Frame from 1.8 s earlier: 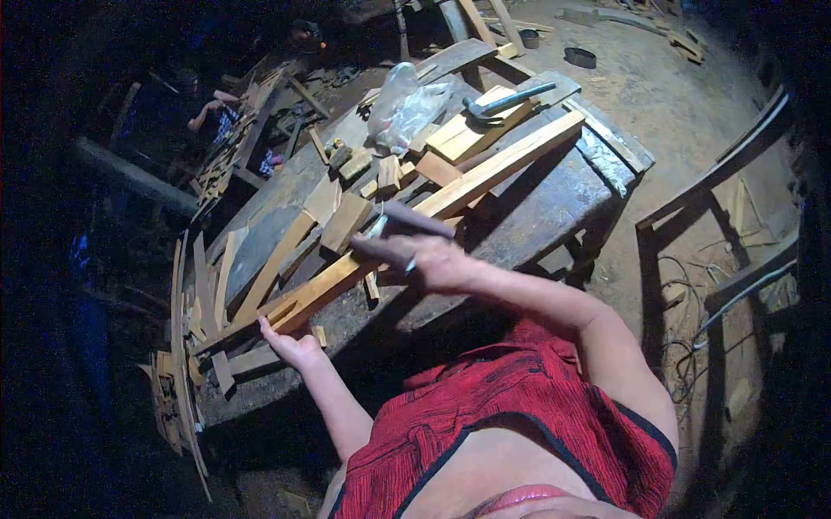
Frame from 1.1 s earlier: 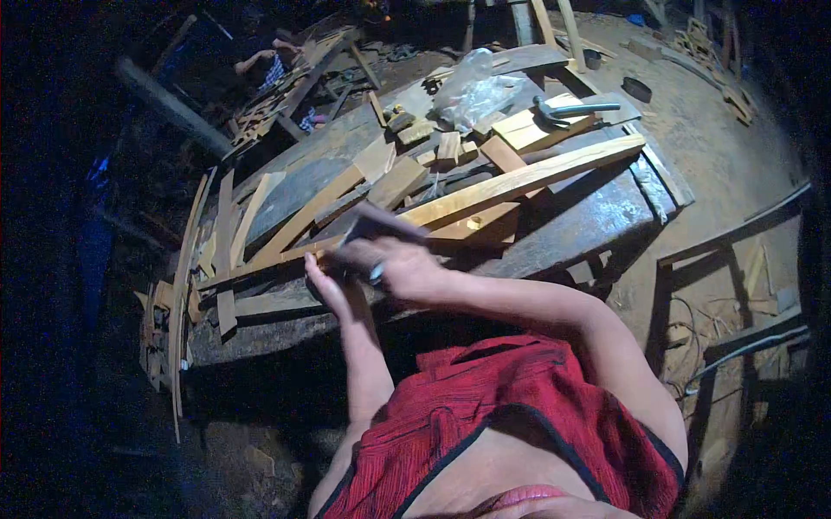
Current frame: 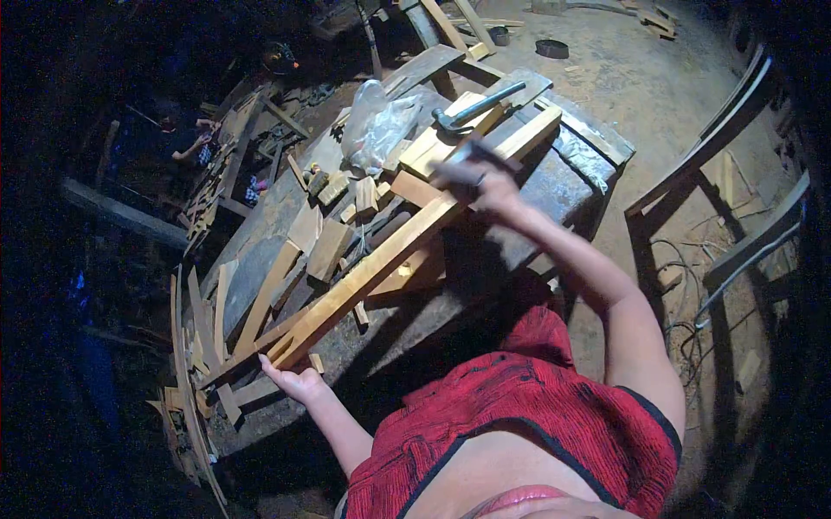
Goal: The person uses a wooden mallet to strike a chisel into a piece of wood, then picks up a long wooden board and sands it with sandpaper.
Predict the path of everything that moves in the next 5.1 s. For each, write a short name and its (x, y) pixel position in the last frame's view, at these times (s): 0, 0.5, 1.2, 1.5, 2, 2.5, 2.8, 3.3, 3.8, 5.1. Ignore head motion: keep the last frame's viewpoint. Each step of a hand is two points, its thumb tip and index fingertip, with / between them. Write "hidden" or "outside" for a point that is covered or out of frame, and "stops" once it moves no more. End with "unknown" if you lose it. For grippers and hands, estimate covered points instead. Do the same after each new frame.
long light wooden board: (428, 221) (427, 225) (411, 238) (396, 249) (417, 236) (424, 230) (445, 205) (429, 223) (408, 242) (383, 268)
dark wooden hand smoothing tool: (473, 169) (532, 119) (506, 144) (461, 183) (359, 279) (483, 170) (408, 240) (565, 104) (442, 206) (291, 349)
left hand: (258, 356)/(266, 344) (262, 360)/(272, 349) (260, 361)/(269, 350) (262, 364)/(271, 353) (263, 364)/(272, 352) (265, 367)/(274, 353) (259, 364)/(269, 350) (259, 375)/(265, 358) (248, 381)/(253, 368) (254, 402)/(266, 372)
right hand: (474, 194)/(447, 164) (510, 128)/(512, 116) (490, 168)/(484, 147) (450, 208)/(442, 185) (379, 308)/(341, 290) (469, 195)/(468, 174) (430, 270)/(395, 242) (548, 100)/(557, 110) (436, 240)/(427, 215) (319, 369)/(280, 359)

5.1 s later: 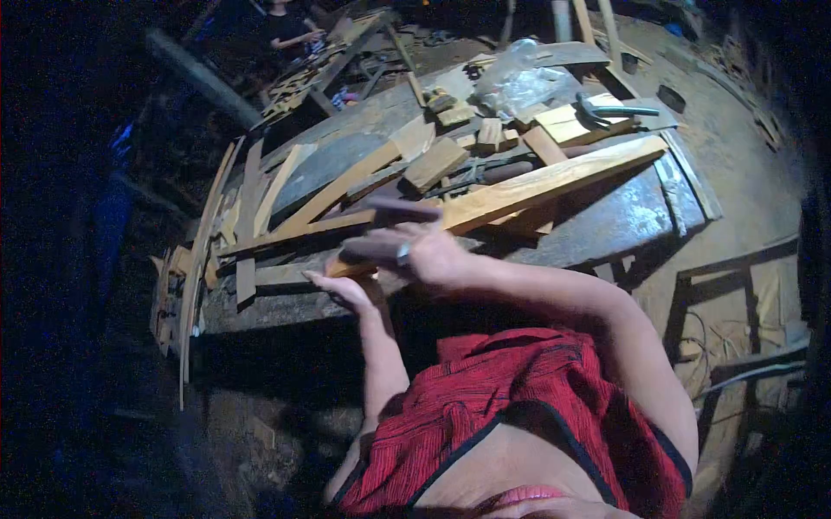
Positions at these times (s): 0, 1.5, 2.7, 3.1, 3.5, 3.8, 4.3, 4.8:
long light wooden board: (512, 195) (537, 184) (517, 193) (527, 192) (523, 195) (535, 186) stops
dark wooden hand smoothing tool: (390, 230) (626, 152) (444, 209) (632, 153) (554, 173) (663, 134) (582, 171) (628, 147)
left hand: (306, 275)/(333, 249) (329, 253)/(334, 246) (313, 266)/(336, 247) (327, 258)/(341, 250) stops
right hand: (407, 263)/(373, 235) (613, 169)/(608, 139) (460, 233)/(430, 214) (605, 173)/(603, 145) (566, 209)/(553, 177) (651, 137)/(656, 142) (590, 201)/(578, 171) (607, 163)/(609, 146)

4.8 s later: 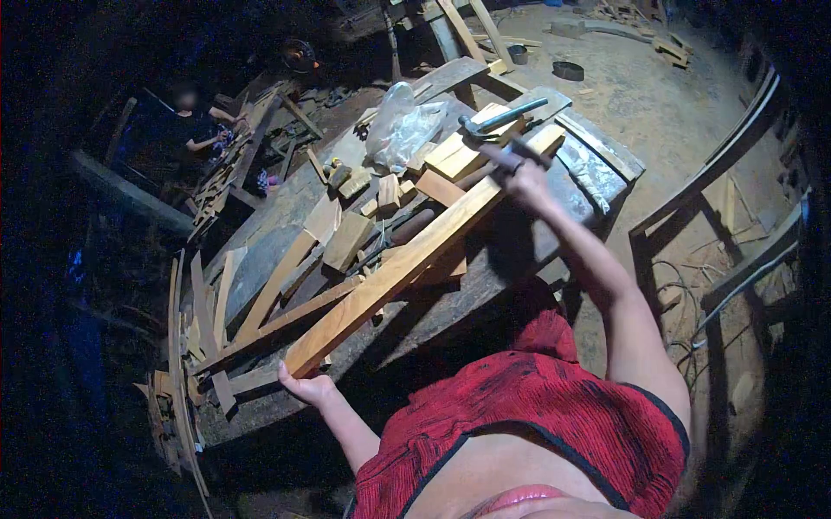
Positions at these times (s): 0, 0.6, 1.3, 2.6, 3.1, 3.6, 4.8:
long light wooden board: (432, 239) (420, 253) (441, 232) (407, 261) (412, 254) (416, 253) (438, 229)
dark wooden hand smoothing tool: (514, 157) (330, 316) (393, 272) (430, 221) (351, 282) (361, 292) (548, 123)
left hand: (276, 366)/(283, 354) (266, 383)/(279, 355) (273, 366)/(279, 354) (266, 369)/(271, 355) (259, 378)/(275, 354) (261, 381)/(277, 357) (267, 366)/(271, 354)
right hand: (498, 182)/(495, 164) (357, 339)/(325, 331) (415, 287)/(382, 274) (444, 248)/(417, 223) (368, 301)/(332, 289) (378, 319)/(350, 301) (532, 128)/(547, 133)

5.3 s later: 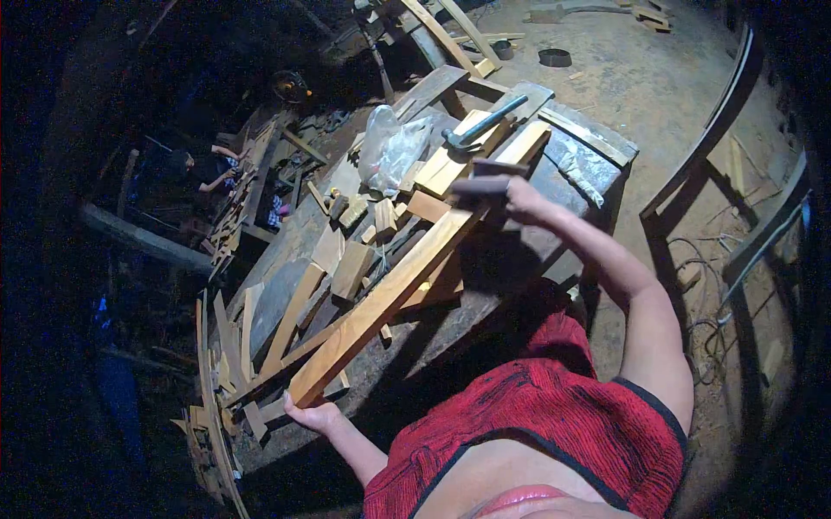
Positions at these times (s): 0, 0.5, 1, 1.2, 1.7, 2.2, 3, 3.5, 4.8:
long light wooden board: (428, 250) (426, 255) (415, 269) (417, 267) (423, 262) (427, 260) (410, 269) (416, 265) (426, 243)
dark wooden hand smoothing tool: (488, 179) (469, 198) (501, 153) (510, 149) (508, 151) (513, 150) (513, 145) (472, 180) (520, 124)
right hand: (504, 195)/(482, 177) (464, 226)/(446, 205) (489, 181)/(478, 164) (501, 167)/(502, 156) (494, 169)/(507, 157) (498, 171)/(511, 160) (494, 163)/(499, 150) (455, 209)/(455, 192) (505, 136)/(505, 123)

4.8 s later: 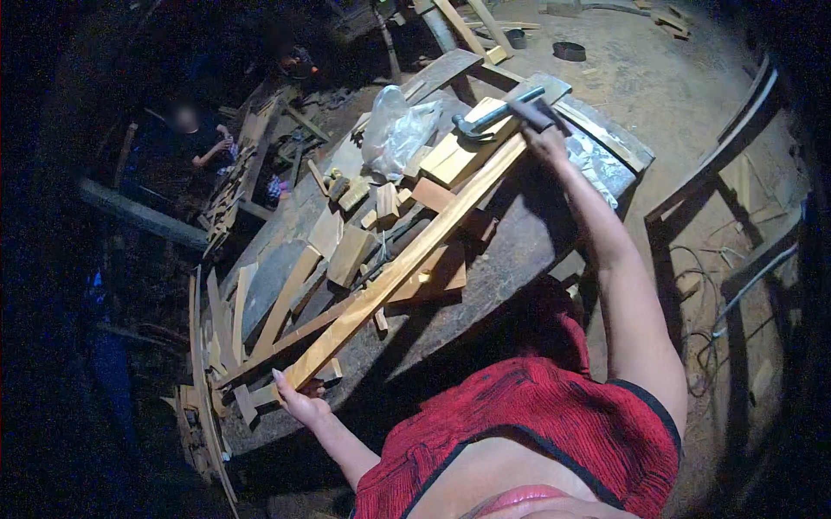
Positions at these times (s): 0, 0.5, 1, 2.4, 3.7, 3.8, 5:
long light wooden board: (431, 235) (411, 260) (415, 267) (427, 251) (384, 298) (402, 278) (414, 263)
dark wooden hand smoothing tool: (538, 117) (508, 156) (303, 381) (509, 149) (397, 273) (343, 328) (520, 137)
left hand: (272, 375)/(290, 368) (272, 379)/(289, 370) (276, 399)/(291, 380) (276, 387)/(292, 376) stops
right hand: (521, 128)/(522, 115) (495, 182)/(509, 168) (330, 402)/(291, 398) (487, 179)/(485, 149) (395, 301)/(377, 278) (355, 350)/(326, 335) (507, 175)/(504, 160)

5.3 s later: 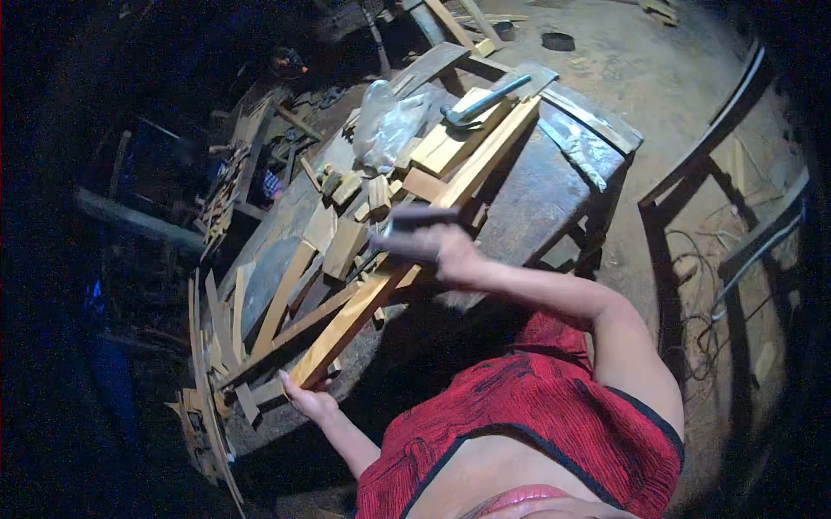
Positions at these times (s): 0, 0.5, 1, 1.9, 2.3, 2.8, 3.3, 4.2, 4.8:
long light wooden board: (439, 210) (422, 232) (412, 245) (409, 252) (409, 251) (403, 260) (412, 255) (421, 233) (417, 243)
dark wooden hand smoothing tool: (415, 232) (528, 99) (455, 180) (477, 164) (451, 194) (431, 194) (344, 328) (502, 117) (503, 126)
left hand: (279, 375)/(296, 365) (271, 380)/(287, 371) (278, 384)/(291, 373) (279, 385)/(296, 373) (276, 382)/(291, 372) (281, 386)/(300, 371) (282, 391)/(296, 376) (267, 386)/(284, 371) (275, 393)/(289, 375)
right hand: (437, 249)/(406, 232) (513, 114)/(525, 109) (456, 211)/(441, 183) (477, 204)/(472, 189) (457, 219)/(441, 205) (435, 228)/(418, 204) (373, 341)/(338, 337) (497, 148)/(493, 126) (499, 153)/(510, 144)

